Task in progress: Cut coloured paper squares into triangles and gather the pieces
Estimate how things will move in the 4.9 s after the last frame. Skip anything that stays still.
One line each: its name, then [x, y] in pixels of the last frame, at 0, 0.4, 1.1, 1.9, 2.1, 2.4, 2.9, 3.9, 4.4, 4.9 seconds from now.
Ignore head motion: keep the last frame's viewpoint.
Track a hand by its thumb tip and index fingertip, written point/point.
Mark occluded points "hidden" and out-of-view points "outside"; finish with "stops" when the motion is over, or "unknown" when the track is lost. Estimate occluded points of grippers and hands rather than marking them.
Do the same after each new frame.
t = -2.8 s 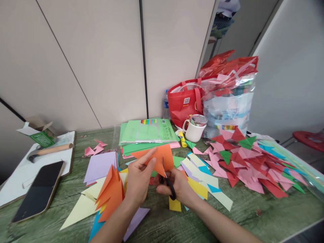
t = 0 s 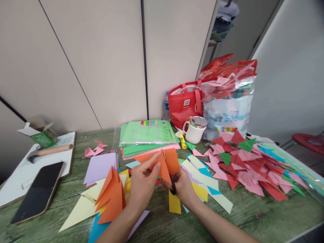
black-handled scissors: [172, 182] [173, 182] [183, 202] [172, 210] [171, 200] [173, 199] [195, 201] [166, 166] [170, 175] [155, 188]
folded orange paper: [159, 164] [164, 166] hidden [159, 228] [159, 227] [111, 214] [113, 217] [105, 201] stops
orange paper strip: [172, 161] [172, 158] [206, 187] [206, 187] [206, 187] [206, 187] [218, 178] [215, 176] stops
folded green paper: hidden hidden hidden hidden hidden [158, 170] [158, 170] [152, 170] [147, 156] [135, 149]
yellow paper strip: [175, 204] [175, 204] [175, 204] [175, 207] [176, 209] [176, 210] [200, 207] [183, 195] stops
yellow paper strip: [200, 192] [200, 192] [200, 192] [200, 192] [200, 192] [200, 192] [216, 184] [206, 188] stops
left hand: [161, 163]/[159, 152] [163, 164]/[161, 152] [161, 183]/[154, 160] [157, 188]/[156, 168] [156, 189]/[153, 168] [120, 184]/[121, 169] [120, 179]/[118, 166] [164, 185]/[159, 175] [146, 161]/[142, 172] [133, 152]/[102, 139]
right hand: [156, 180]/[166, 176] [159, 179]/[166, 170] [168, 209]/[171, 191] [148, 222]/[158, 202] [154, 206]/[162, 197] [173, 200]/[167, 196] [194, 205]/[187, 196] [166, 169]/[164, 163] [158, 171]/[162, 163] [144, 201]/[146, 188]

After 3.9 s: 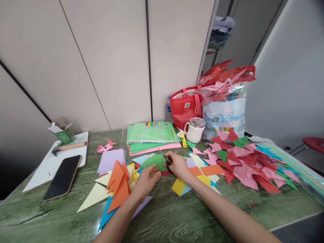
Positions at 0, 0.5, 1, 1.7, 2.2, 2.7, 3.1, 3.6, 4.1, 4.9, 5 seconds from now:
black-handled scissors: [168, 161] [169, 162] [157, 173] [158, 174] stops
folded green paper: [155, 163] [151, 147] [141, 141] [150, 142] [153, 143] stops
left hand: [164, 173]/[161, 166] [150, 149]/[147, 158] [140, 143]/[116, 132] [148, 149]/[140, 137] [152, 150]/[145, 138] [151, 151]/[145, 138] stops
right hand: [168, 163]/[166, 157] [160, 159]/[163, 153] [148, 182]/[150, 174] [152, 184]/[147, 170] [152, 182]/[149, 169] [153, 181]/[150, 168] [153, 181]/[150, 169] [153, 181]/[150, 169] stops

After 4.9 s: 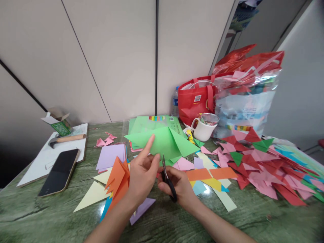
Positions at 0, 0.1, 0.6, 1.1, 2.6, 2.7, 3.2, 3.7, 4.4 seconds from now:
black-handled scissors: [166, 178] [166, 178] [166, 177] [167, 176] [169, 175] [169, 175] [167, 175] [166, 179] [162, 184]
folded green paper: [161, 142] [161, 143] [162, 143] [162, 142] [167, 145] [167, 145] [162, 146] [155, 145] [153, 147]
left hand: [159, 154]/[150, 136] [159, 154]/[150, 136] [160, 155]/[150, 136] [161, 155]/[152, 136] [166, 159]/[160, 140] [166, 159]/[160, 139] [158, 151]/[158, 142] [151, 148]/[151, 138] [152, 152]/[152, 142]
right hand: [156, 186]/[156, 175] [156, 187]/[156, 175] [157, 185]/[156, 176] [156, 185]/[157, 173] [158, 183]/[163, 174] [159, 183]/[164, 175] [157, 182]/[162, 175] [156, 192]/[161, 173] [158, 202]/[153, 163]

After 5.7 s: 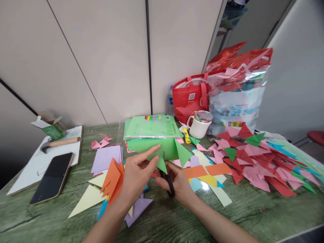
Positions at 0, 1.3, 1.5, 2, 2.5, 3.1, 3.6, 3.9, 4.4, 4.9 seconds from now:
black-handled scissors: [167, 177] [171, 179] [171, 179] [171, 179] [172, 179] [172, 177] [172, 176] [167, 173] [173, 167] [175, 173]
folded green paper: [158, 151] [161, 156] [161, 156] [161, 156] [162, 156] [163, 157] [163, 157] [143, 160] [124, 171] [108, 180]
left hand: [159, 157]/[161, 146] [163, 161]/[164, 147] [163, 162]/[164, 147] [163, 162]/[165, 147] [163, 162]/[164, 147] [165, 164]/[166, 150] [166, 164]/[168, 150] [146, 161]/[151, 151] unknown
right hand: [153, 183]/[161, 175] [154, 179]/[159, 171] [154, 177]/[159, 170] [154, 176]/[160, 170] [155, 177]/[162, 173] [156, 176]/[165, 172] [156, 176]/[166, 173] [156, 172]/[159, 172] [174, 166]/[169, 158] [180, 173]/[170, 165]

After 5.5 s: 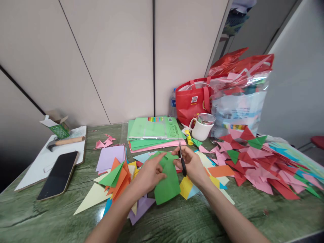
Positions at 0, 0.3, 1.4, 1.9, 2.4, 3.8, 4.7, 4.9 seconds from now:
black-handled scissors: [182, 161] [180, 162] [168, 177] [168, 175] stops
folded green paper: [167, 177] [165, 164] [154, 142] stops
left hand: [164, 175]/[166, 153] [162, 160]/[165, 150] [159, 152]/[156, 141] [163, 154]/[159, 142] [162, 154]/[158, 142] [164, 155]/[159, 142] [160, 152]/[157, 141] [159, 151]/[156, 142]
right hand: [173, 162]/[176, 153] [168, 162]/[174, 155] [157, 189]/[157, 172] [158, 183]/[158, 173] [159, 183]/[158, 172] [157, 184]/[162, 176] [156, 181]/[160, 176] [157, 179]/[160, 176]

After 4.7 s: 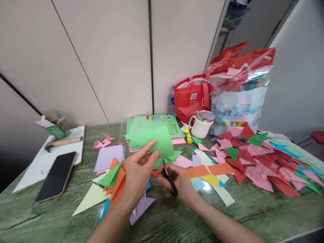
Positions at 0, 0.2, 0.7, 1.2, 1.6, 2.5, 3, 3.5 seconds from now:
folded green paper: [154, 142] [154, 142] [156, 145] [157, 145] [157, 145] [160, 147] stops
left hand: [158, 152]/[155, 141] [157, 151]/[154, 141] [161, 157]/[159, 143] [162, 157]/[160, 143] [162, 157]/[160, 143] [166, 162]/[166, 147] [166, 161]/[166, 146] [163, 155]/[165, 146]
right hand: [155, 181]/[158, 176] [155, 180]/[158, 176] [154, 184]/[159, 176] [154, 184]/[161, 176] [155, 183]/[159, 176] [156, 180]/[163, 174] [156, 179]/[167, 176] [156, 179]/[161, 173]

